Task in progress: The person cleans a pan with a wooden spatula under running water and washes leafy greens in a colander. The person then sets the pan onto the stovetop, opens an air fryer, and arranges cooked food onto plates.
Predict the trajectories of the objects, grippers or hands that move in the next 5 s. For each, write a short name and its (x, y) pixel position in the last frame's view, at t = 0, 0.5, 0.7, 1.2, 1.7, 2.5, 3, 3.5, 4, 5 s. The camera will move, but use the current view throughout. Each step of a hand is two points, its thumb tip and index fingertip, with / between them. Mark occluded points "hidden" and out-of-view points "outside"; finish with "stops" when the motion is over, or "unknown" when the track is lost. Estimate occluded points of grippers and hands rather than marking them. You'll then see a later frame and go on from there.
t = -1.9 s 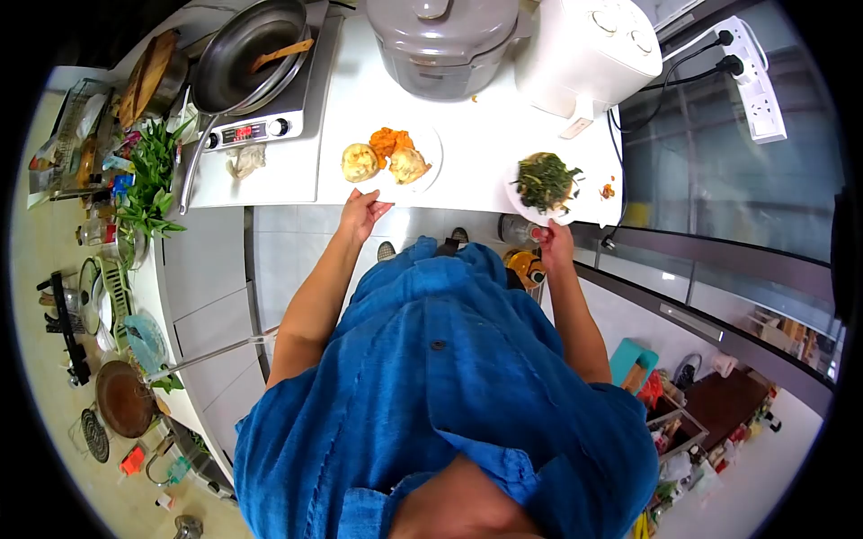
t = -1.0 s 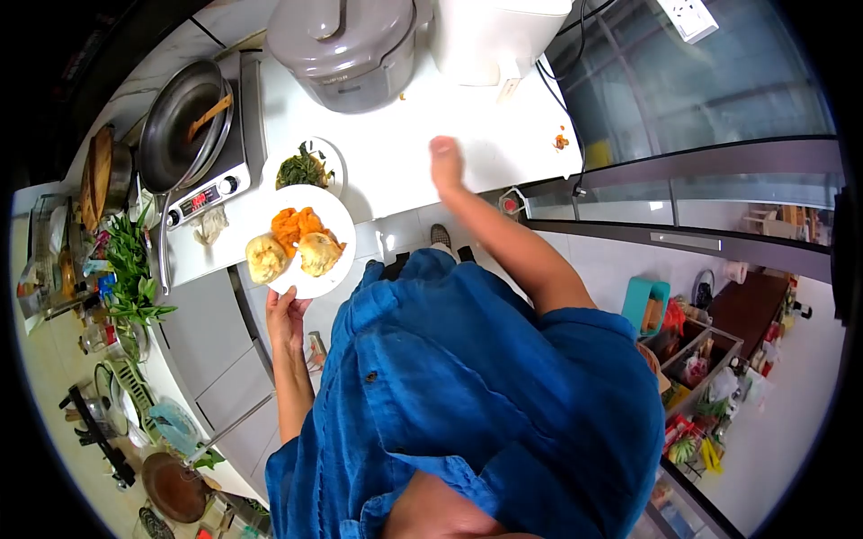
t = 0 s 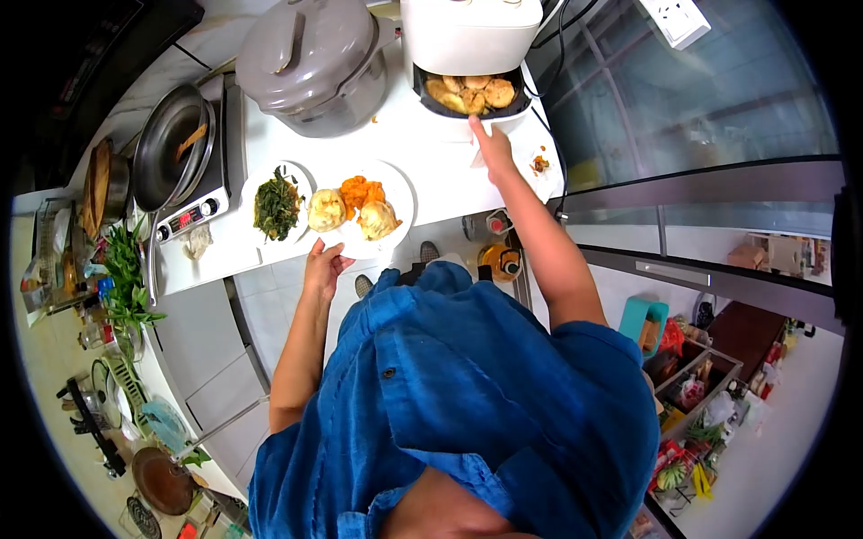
air fryer basket with white front and handle: (471, 100) (471, 116) stops
left hand: (340, 246)/(336, 235) (349, 240)/(345, 231) (350, 240)/(346, 231) (348, 243)/(347, 234) (330, 268)/(326, 256) (359, 277)/(357, 276) (393, 261)/(396, 265) (471, 205)/(462, 188) (445, 240)/(452, 228) (312, 253)/(323, 248)
right hand: (471, 118)/(472, 135) (472, 157)/(474, 169) (475, 162)/(476, 172) (476, 165)/(476, 171) (480, 171)/(484, 173) (503, 300)/(504, 302) (518, 309)/(517, 306) (534, 331)/(536, 328) (525, 322)/(526, 317) (478, 179)/(494, 181)

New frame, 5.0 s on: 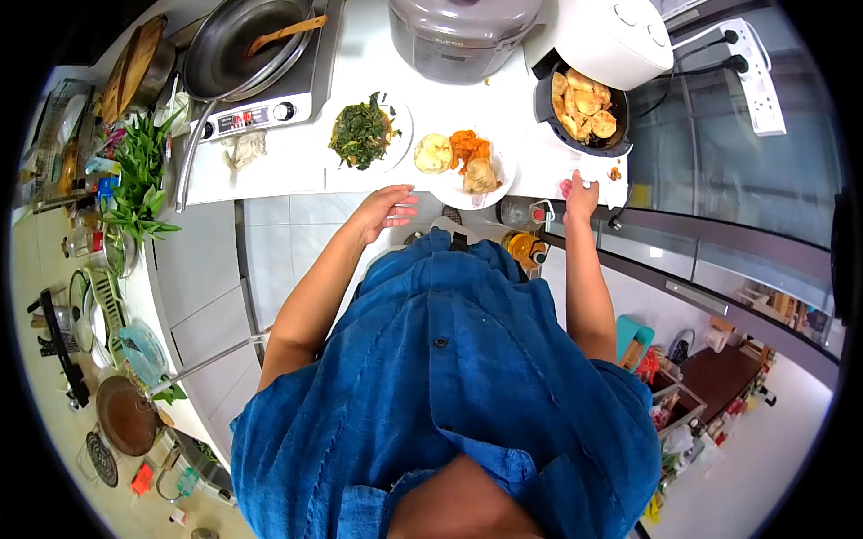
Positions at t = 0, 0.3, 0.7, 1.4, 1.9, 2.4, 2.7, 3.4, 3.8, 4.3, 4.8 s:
white plate with two buns and orange food: (467, 166) (467, 166) (467, 166) (467, 166) (467, 166) (467, 166) (467, 166) (467, 166) (467, 166) (495, 142) (537, 156)
air fryer basket with white front and handle: (583, 115) (587, 101) (588, 96) (586, 93) (585, 92) (586, 93) (584, 86) (570, 77) stops
left hand: (406, 192)/(413, 190) (428, 189)/(429, 185) (431, 192)/(426, 186) (436, 193)/(436, 192) (440, 193)/(440, 193) (441, 190)/(440, 191) (440, 192)/(435, 190) (445, 187)/(446, 192) (461, 176)/(464, 180) (372, 183)/(373, 181) (371, 173)/(369, 177)
right hand: (575, 171)/(583, 177) (591, 150)/(598, 155) (591, 141)/(603, 143) (592, 135)/(608, 141) (589, 133)/(608, 136) (589, 135)/(606, 138) (585, 118)/(601, 124) (617, 167)/(621, 159) (534, 149)/(531, 145) (532, 148)/(531, 151) (576, 154)/(585, 148)

